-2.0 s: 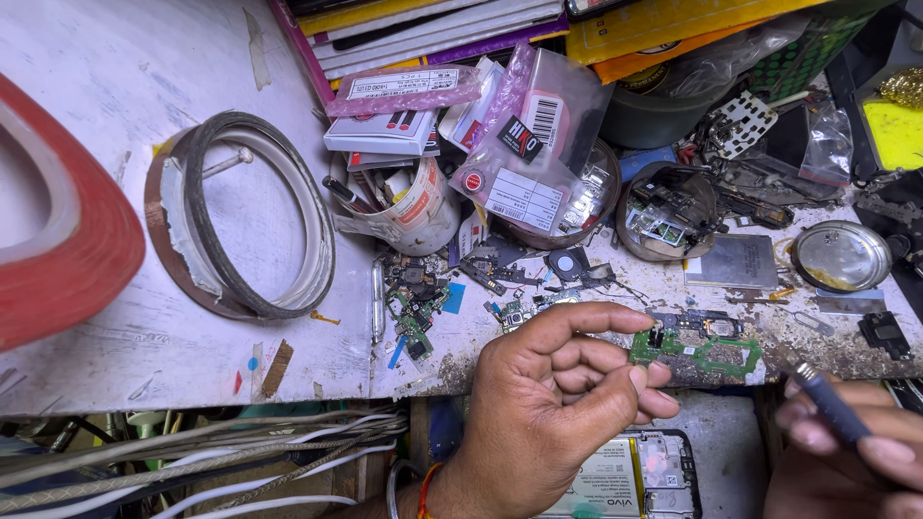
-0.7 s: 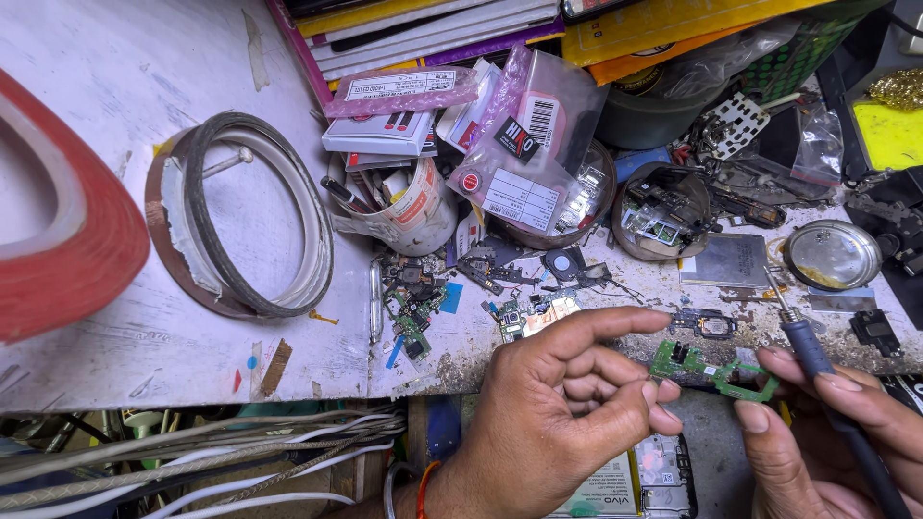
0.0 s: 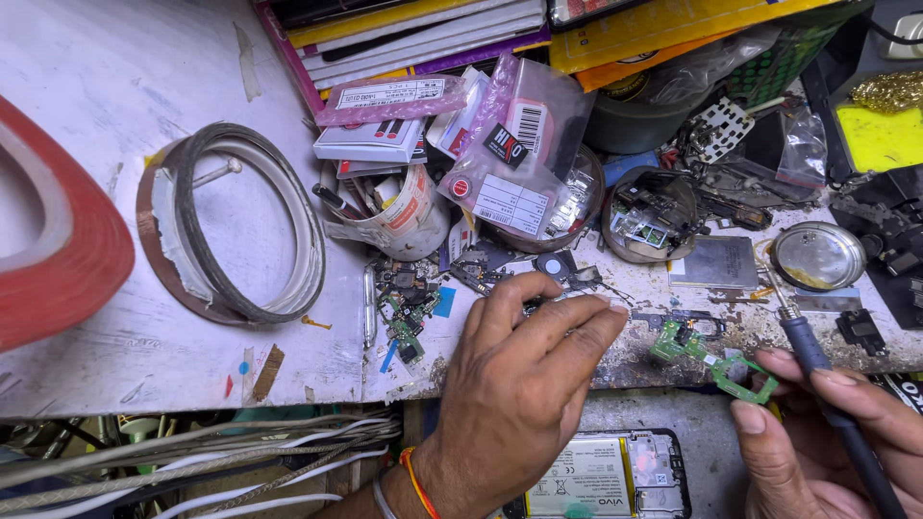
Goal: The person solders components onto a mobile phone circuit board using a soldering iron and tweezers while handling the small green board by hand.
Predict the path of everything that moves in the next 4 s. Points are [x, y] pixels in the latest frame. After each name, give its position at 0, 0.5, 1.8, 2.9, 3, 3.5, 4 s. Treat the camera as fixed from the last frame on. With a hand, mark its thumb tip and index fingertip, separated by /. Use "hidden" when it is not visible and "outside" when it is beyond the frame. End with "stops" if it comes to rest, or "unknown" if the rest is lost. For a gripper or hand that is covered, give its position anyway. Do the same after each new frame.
small green circuit board: [714, 360] [698, 391] [645, 347] [609, 347] [613, 349] [613, 353] [621, 356]
soldering iron with dark blue handle: [821, 375] [811, 397] [788, 432] [771, 433] [768, 433] [755, 428] [765, 425]
left hand: [597, 359]/[618, 317] [652, 405]/[628, 299] [625, 367]/[608, 326] [613, 378]/[646, 304] [618, 380]/[646, 305] [624, 379]/[631, 289] [625, 382]/[629, 300]
right hand: [757, 408]/[818, 400] [774, 427]/[816, 411] [787, 455]/[817, 436] [790, 466]/[797, 424] [780, 460]/[790, 431] [769, 455]/[779, 430] [781, 455]/[785, 429]

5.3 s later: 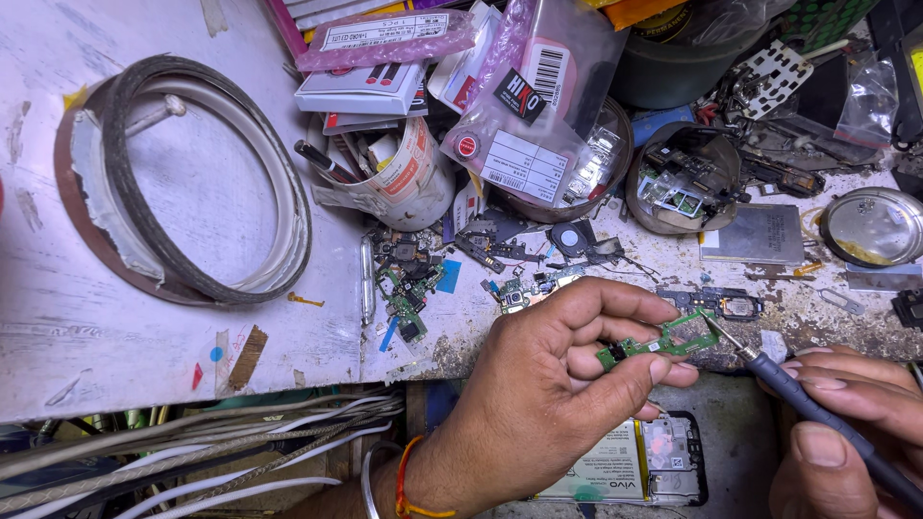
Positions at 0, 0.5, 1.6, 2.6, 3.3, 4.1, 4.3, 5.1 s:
small green circuit board: [658, 343] [659, 344] [665, 348] [630, 328] [646, 366] [645, 365] [646, 372] [654, 376]
soldering iron with dark blue handle: [805, 404] [806, 402] [804, 425] [861, 392] [779, 431] [782, 436] [777, 438] [769, 433]
left hand: [654, 366]/[668, 316] [654, 368]/[668, 317] [655, 364]/[660, 326] [600, 341]/[674, 282] [623, 358]/[644, 335] [662, 405]/[666, 313] [657, 411]/[670, 314] [659, 427]/[674, 314]
right hand: [821, 435]/[828, 417] [833, 438]/[841, 417] [811, 452]/[836, 435] [865, 426]/[873, 407] [768, 432]/[788, 438] [780, 448]/[798, 447] [772, 447]/[788, 449] [755, 436]/[769, 432]

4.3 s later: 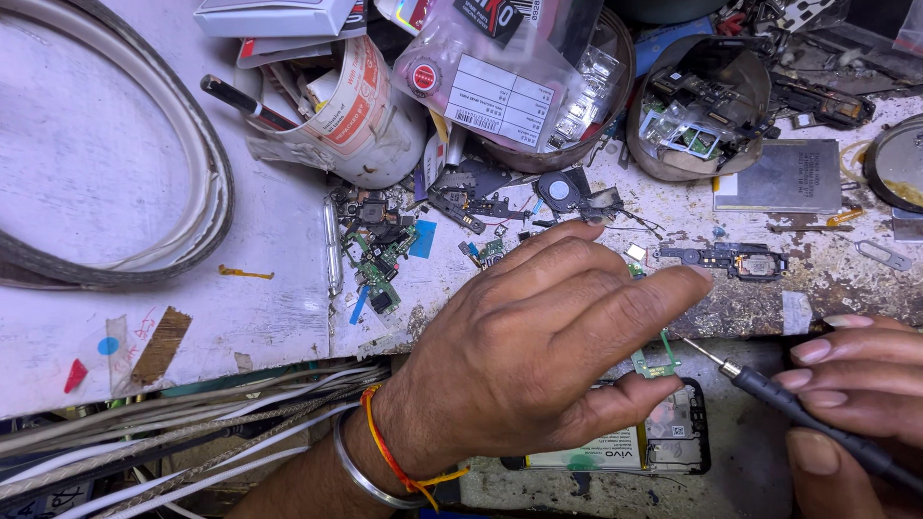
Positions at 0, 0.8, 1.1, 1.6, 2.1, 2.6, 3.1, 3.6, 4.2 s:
left hand: [664, 397]/[689, 281] [666, 414]/[695, 280] [668, 413]/[700, 277] [670, 417]/[697, 281] [670, 417]/[693, 281] [660, 414]/[697, 286] [657, 405]/[700, 283] [661, 407]/[691, 285] [664, 404]/[687, 280]
right hand: [796, 423]/[814, 424] [776, 409]/[792, 404] [778, 410]/[798, 408] [777, 408]/[803, 407] [771, 408]/[796, 407] [774, 412]/[797, 410] [776, 410]/[799, 406] [769, 407]/[793, 396] [764, 410]/[791, 401]

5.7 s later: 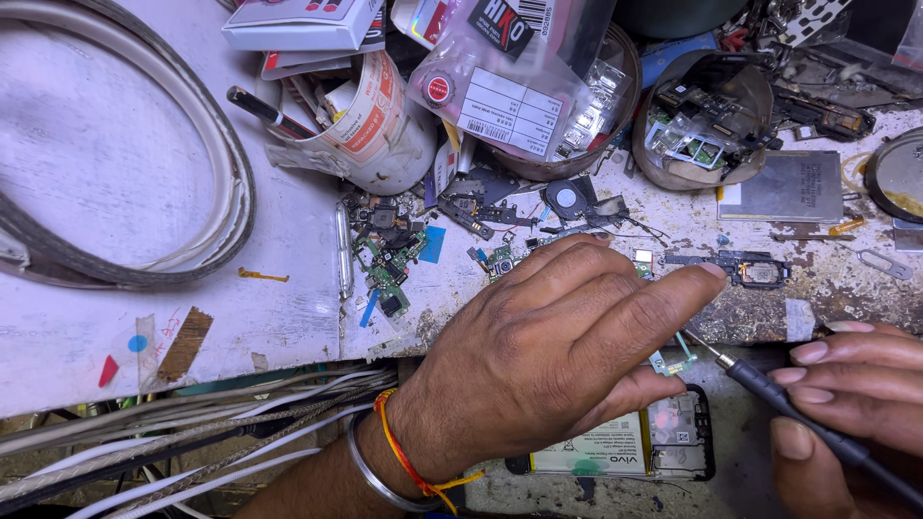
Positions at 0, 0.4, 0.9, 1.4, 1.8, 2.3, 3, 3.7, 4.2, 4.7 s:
left hand: [678, 402]/[699, 282] [677, 403]/[700, 280] [667, 403]/[708, 279] [669, 407]/[710, 280] [667, 406]/[708, 280] [668, 408]/[708, 282] [669, 407]/[705, 280] [670, 407]/[708, 280] [666, 407]/[707, 280] [659, 409]/[736, 286]
right hand: [772, 411]/[799, 411] [769, 408]/[787, 404] [774, 412]/[795, 413] [762, 404]/[791, 398] [759, 404]/[786, 396] [765, 410]/[787, 402] [758, 416]/[783, 403] [767, 410]/[788, 405] [773, 410]/[798, 405] unknown

